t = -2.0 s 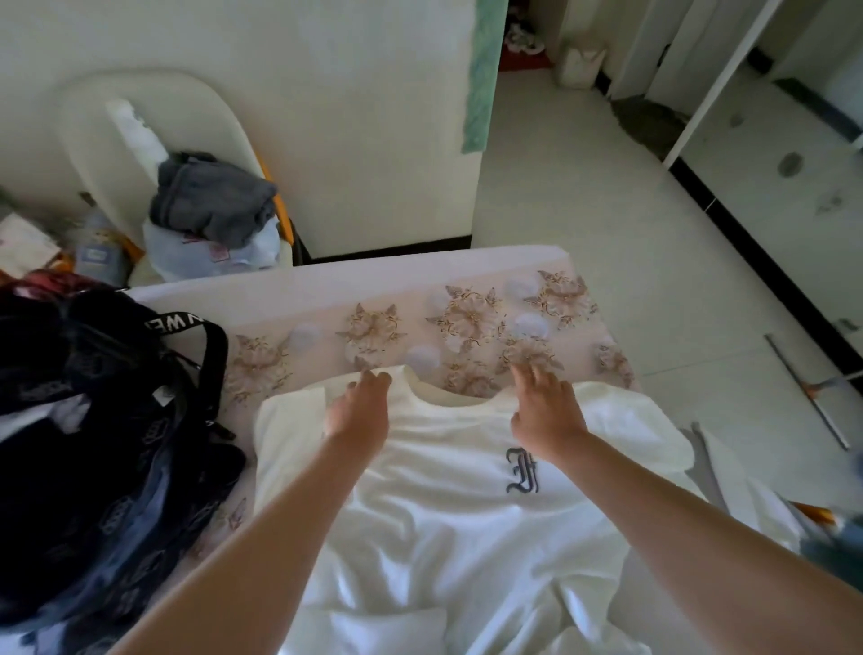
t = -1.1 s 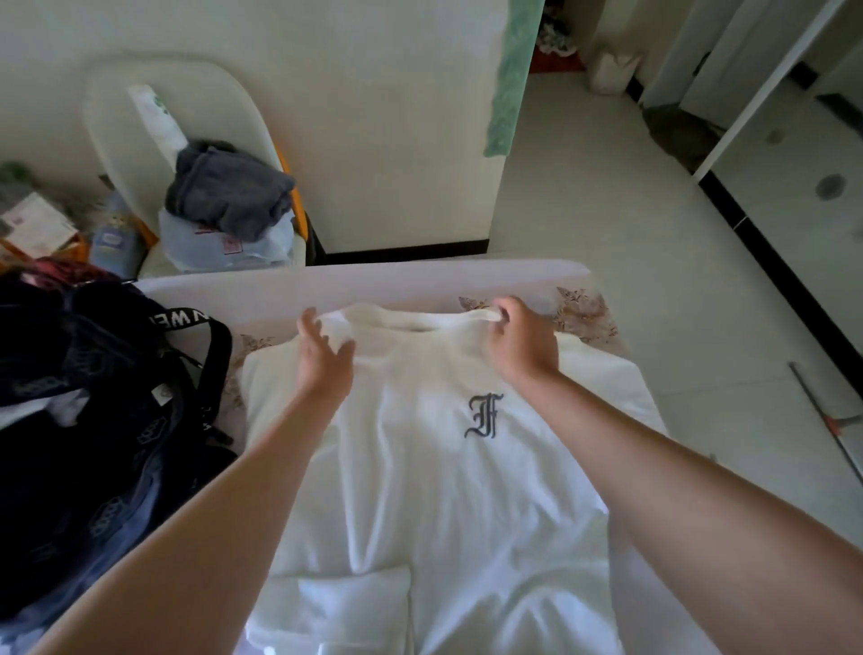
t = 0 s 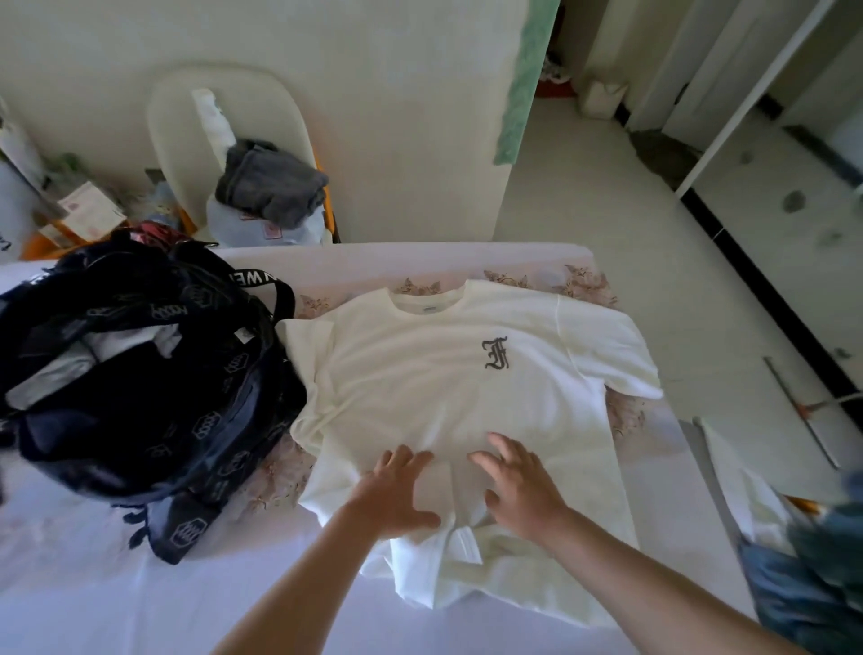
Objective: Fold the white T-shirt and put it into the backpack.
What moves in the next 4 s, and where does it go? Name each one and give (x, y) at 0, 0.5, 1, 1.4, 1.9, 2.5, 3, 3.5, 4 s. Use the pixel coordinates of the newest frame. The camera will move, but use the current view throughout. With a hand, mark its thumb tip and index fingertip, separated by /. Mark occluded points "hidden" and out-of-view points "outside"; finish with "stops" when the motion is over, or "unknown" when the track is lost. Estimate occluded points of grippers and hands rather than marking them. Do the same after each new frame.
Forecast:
white T-shirt: (465, 439) (452, 453) (465, 458) (493, 462) (497, 429) (472, 388) (490, 424) (498, 452) (501, 448)
left hand: (433, 517)/(429, 457) (277, 536)/(298, 492) (497, 579)/(485, 503) (571, 563)/(570, 493) (494, 408)/(487, 405) (502, 457)/(489, 415) (514, 519)/(510, 491) (437, 412)/(432, 380) (443, 407)/(434, 404)
right hand: (488, 488)/(473, 451) (466, 531)/(469, 479) (611, 595)/(597, 551) (621, 540)/(612, 527) (598, 370)/(633, 395) (567, 411)/(582, 400) (631, 449)/(629, 415) (590, 380)/(602, 352) (596, 358)/(600, 376)

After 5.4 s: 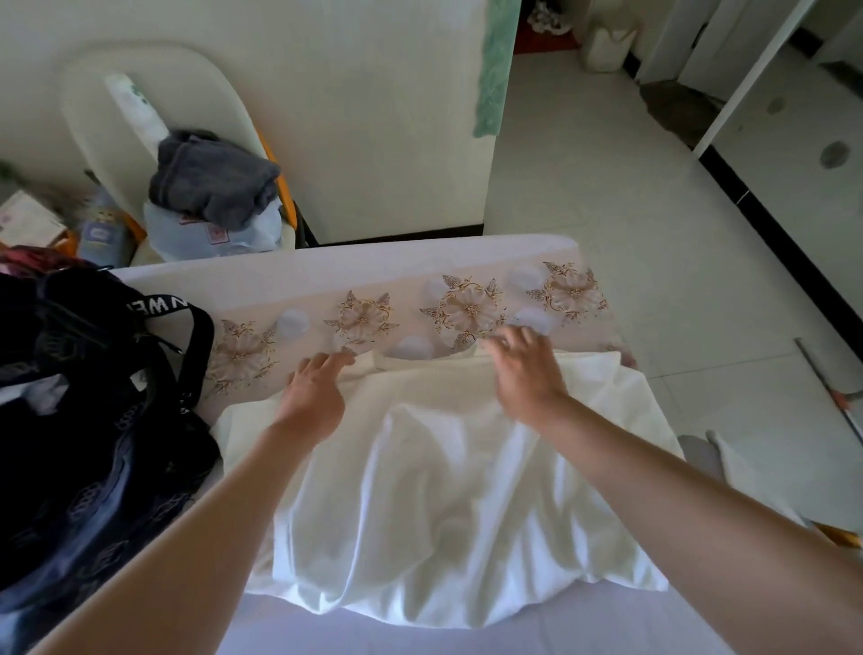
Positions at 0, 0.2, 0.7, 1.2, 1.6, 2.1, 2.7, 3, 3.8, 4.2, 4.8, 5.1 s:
white T-shirt: (438, 486) (451, 482) (449, 484) (449, 479) (464, 480) (462, 486) (439, 503) (436, 504) (460, 521) (446, 518) (449, 505) (439, 501)
left hand: (322, 389)/(351, 357) (307, 412)/(313, 391) (236, 412)/(254, 412) (262, 388)/(258, 356) (291, 526)/(275, 552) (213, 504)/(197, 516) (387, 598)/(372, 527) (470, 635)/(471, 590) (449, 489)/(444, 440) (375, 404)/(378, 392) (435, 452)/(422, 403) (527, 488)/(525, 449)
right hand: (512, 377)/(490, 349) (411, 396)/(392, 377) (409, 400)/(392, 379) (399, 411)/(378, 383) (397, 502)/(383, 462) (437, 589)/(423, 514) (513, 561)/(500, 524) (627, 566)/(648, 566) (605, 503)/(612, 483) (517, 401)/(512, 377) (546, 436)/(567, 398) (591, 460)/(594, 431)

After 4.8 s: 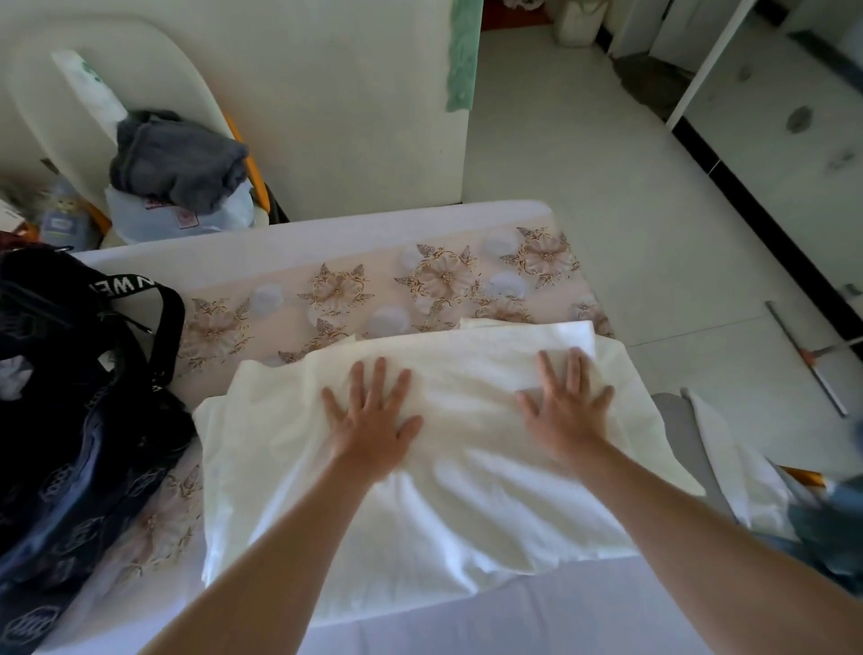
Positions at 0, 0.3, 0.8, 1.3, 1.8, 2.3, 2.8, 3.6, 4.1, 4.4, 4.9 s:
white T-shirt: (431, 466) (421, 461) (440, 471) (392, 498) (372, 500) (421, 470) (427, 475) (363, 494) (367, 489) (365, 517) (311, 522)
left hand: (416, 415)/(401, 369) (505, 441)/(502, 405) (467, 543)/(445, 483) (348, 620)/(336, 546) (534, 460)/(546, 441) (625, 390)/(637, 359) (585, 369)/(614, 373) (495, 430)/(501, 401) (527, 386)/(551, 386) (436, 387)/(460, 393) (375, 474)/(380, 429)
right hand: (524, 394)/(543, 356) (567, 412)/(570, 385) (570, 499)/(568, 458) (482, 546)/(475, 483) (624, 487)/(606, 475) (638, 494)/(638, 486) (631, 461)/(636, 449) (548, 488)/(542, 486) (561, 475)/(571, 470) (515, 492)/(523, 483) (420, 489)/(412, 449)

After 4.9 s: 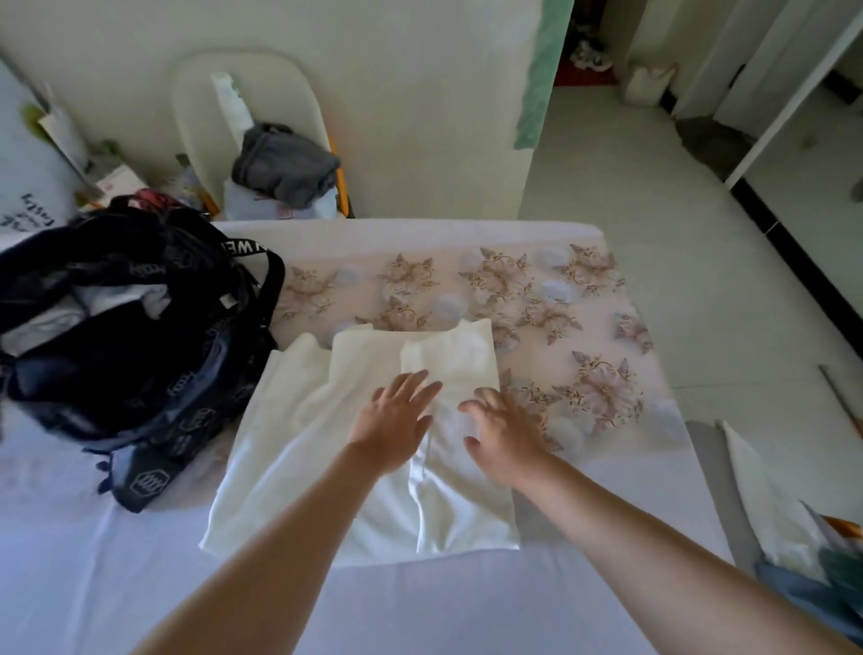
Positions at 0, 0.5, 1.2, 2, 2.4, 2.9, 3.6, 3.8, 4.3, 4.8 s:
white T-shirt: (371, 446) (373, 444) (459, 455) (439, 450) (424, 458) (446, 461) (441, 458) (438, 459) stops
left hand: (428, 417)/(437, 382) (437, 458)/(427, 404) (403, 466)/(401, 425) (314, 392)/(318, 376) (279, 384)/(287, 390) (372, 449)/(387, 424) (305, 411)/(304, 378) (338, 418)/(320, 366) (263, 424)/(289, 385) (332, 446)/(345, 422)
right hand: (465, 434)/(460, 403) (438, 461)/(447, 405) (467, 466)/(455, 430) (331, 385)/(321, 373) (332, 378)/(317, 381) (415, 396)/(420, 402) (380, 409)/(381, 388) (344, 385)/(349, 387) (400, 369)/(385, 365) (353, 370)/(351, 363)

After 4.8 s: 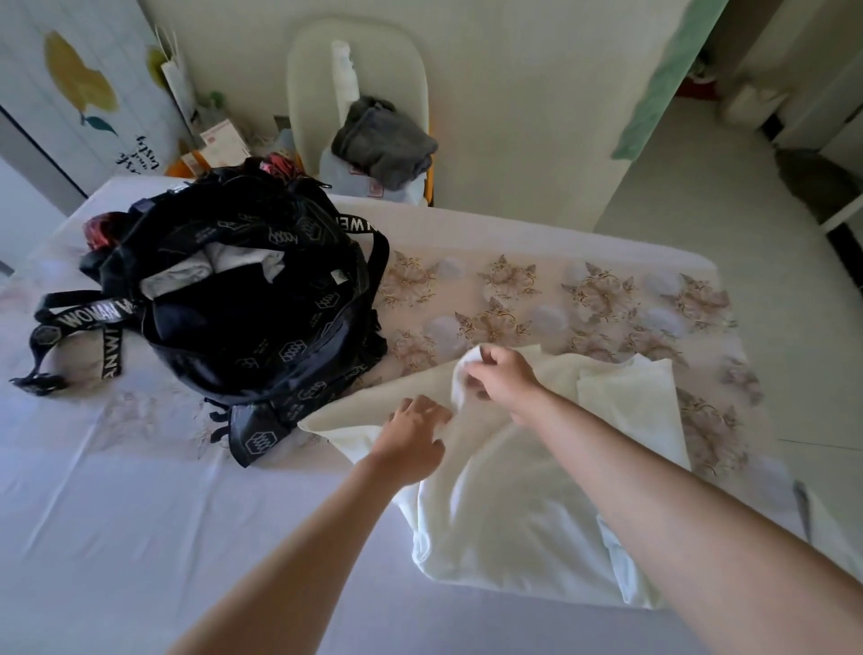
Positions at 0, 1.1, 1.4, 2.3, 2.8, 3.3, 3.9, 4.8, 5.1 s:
white T-shirt: (539, 473) (519, 482) (514, 474) (509, 470) (507, 470) (509, 488) (540, 485) (582, 502) (627, 495)
left hand: (435, 440)/(446, 419) (408, 457)/(406, 442) (458, 372)/(471, 345) (438, 542)/(430, 443) (319, 499)/(292, 472) (332, 470)/(331, 476) (437, 525)/(448, 518) (494, 497)/(493, 490) (712, 551)/(685, 533)
right hand: (468, 370)/(466, 363) (496, 497)/(490, 451) (521, 423)/(510, 393) (434, 433)/(425, 387) (354, 407)/(335, 404) (383, 402)/(371, 411) (471, 448)/(437, 436) (545, 398)/(530, 401) (717, 442)/(659, 413)

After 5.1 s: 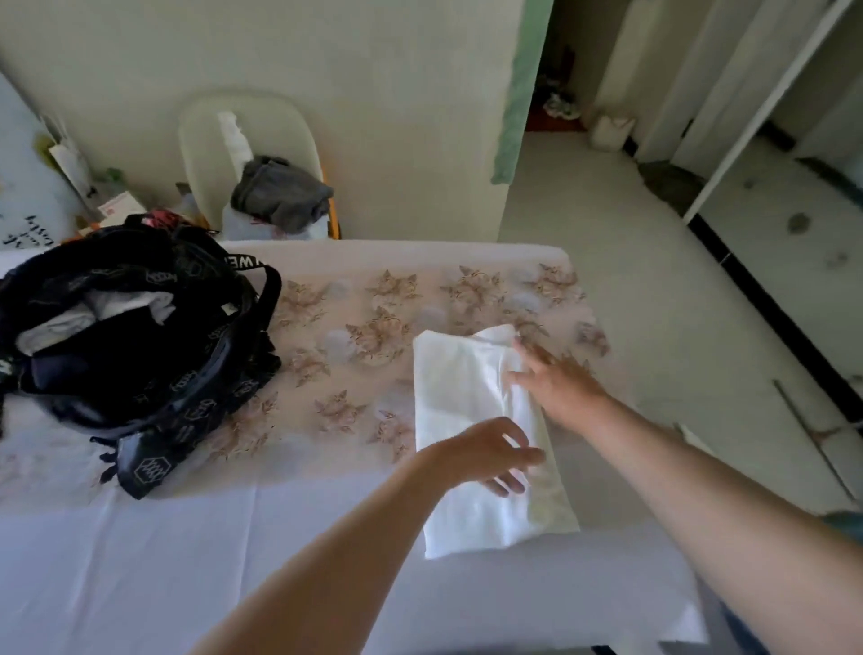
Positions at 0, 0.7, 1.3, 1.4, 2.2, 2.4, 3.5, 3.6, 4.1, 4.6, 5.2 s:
white T-shirt: (485, 439) (483, 439) (483, 451) (486, 444) (508, 429) (505, 429) (499, 420) (499, 421) (492, 415) (468, 411) (436, 448)
left hand: (539, 460)/(526, 454) (483, 527)/(474, 463) (481, 402)/(501, 362) (491, 400)/(491, 361) (474, 394)/(452, 357) (457, 389)/(461, 352) (451, 354)/(453, 355) (449, 359)/(447, 359) (486, 414)/(477, 377) (439, 377)/(439, 339) (456, 516)/(443, 459)
right hand: (551, 381)/(510, 369) (507, 481)/(517, 462) (510, 482)/(539, 469) (530, 465)/(549, 446) (574, 412)/(567, 361) (569, 401)/(561, 354) (554, 377)/(561, 374) (556, 372)/(560, 371) (519, 395)/(509, 370) (506, 416)/(509, 382) (483, 491)/(460, 459)

